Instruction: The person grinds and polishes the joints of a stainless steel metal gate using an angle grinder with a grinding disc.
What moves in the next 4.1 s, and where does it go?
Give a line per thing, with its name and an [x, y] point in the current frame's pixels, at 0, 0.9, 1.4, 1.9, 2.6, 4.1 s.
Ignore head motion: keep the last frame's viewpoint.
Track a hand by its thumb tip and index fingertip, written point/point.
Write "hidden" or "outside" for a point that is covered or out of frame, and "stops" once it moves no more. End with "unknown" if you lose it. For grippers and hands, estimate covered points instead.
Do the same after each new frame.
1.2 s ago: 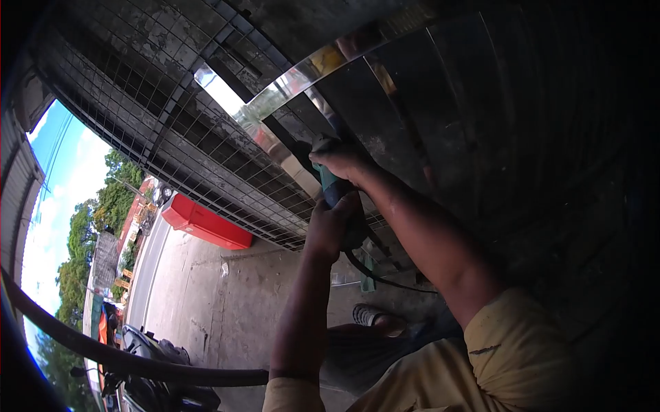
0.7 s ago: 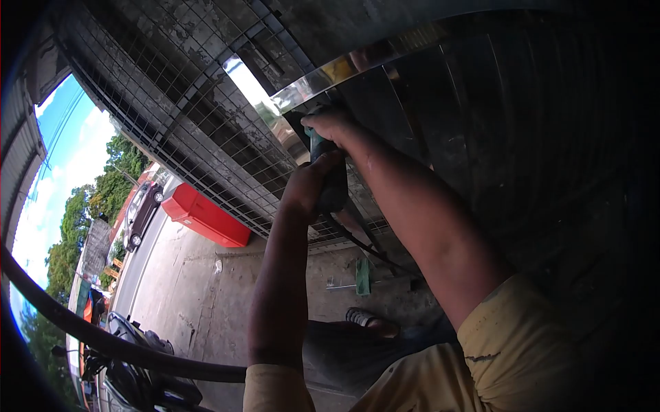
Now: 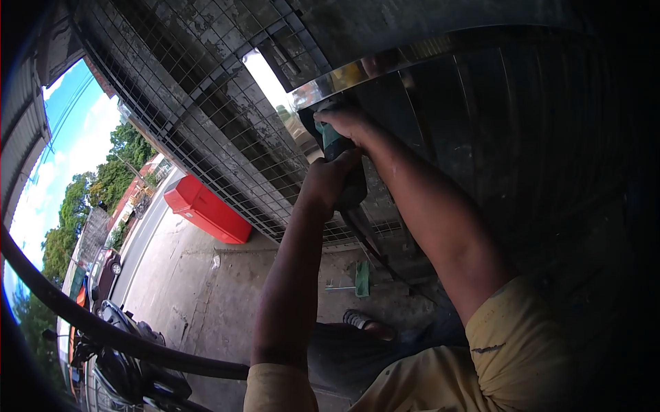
green angle grinder: [336, 146] [366, 204] [350, 181] [341, 171] [361, 211] [393, 237]
left hand: [353, 152]/[355, 164] [378, 206]/[381, 215] [371, 199]/[367, 204] [364, 191]/[361, 196] [382, 232]/[372, 230] [407, 245]/[398, 249]
right hand: [311, 115]/[319, 114] [348, 174]/[353, 175] [334, 153]/[339, 151] [324, 142]/[330, 140] [346, 189]/[355, 181] [377, 218]/[389, 208]

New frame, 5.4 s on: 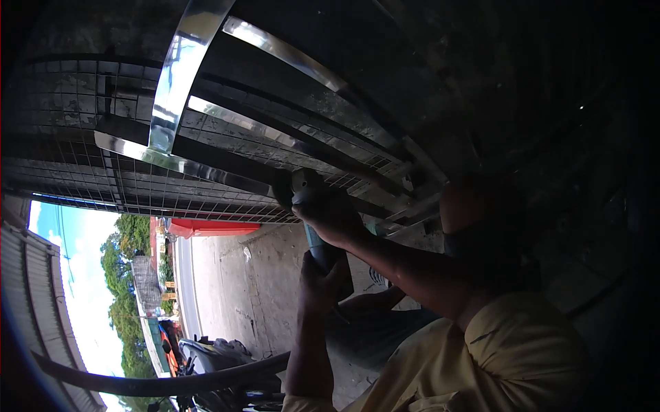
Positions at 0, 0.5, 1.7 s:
green angle grinder: [319, 235] [362, 238] [394, 229]
left hand: [342, 260]/[330, 253] [380, 261]/[365, 260] [408, 241]/[399, 242]
right hand: [304, 213]/[300, 202] [349, 219]/[351, 213] [382, 207]/[384, 202]

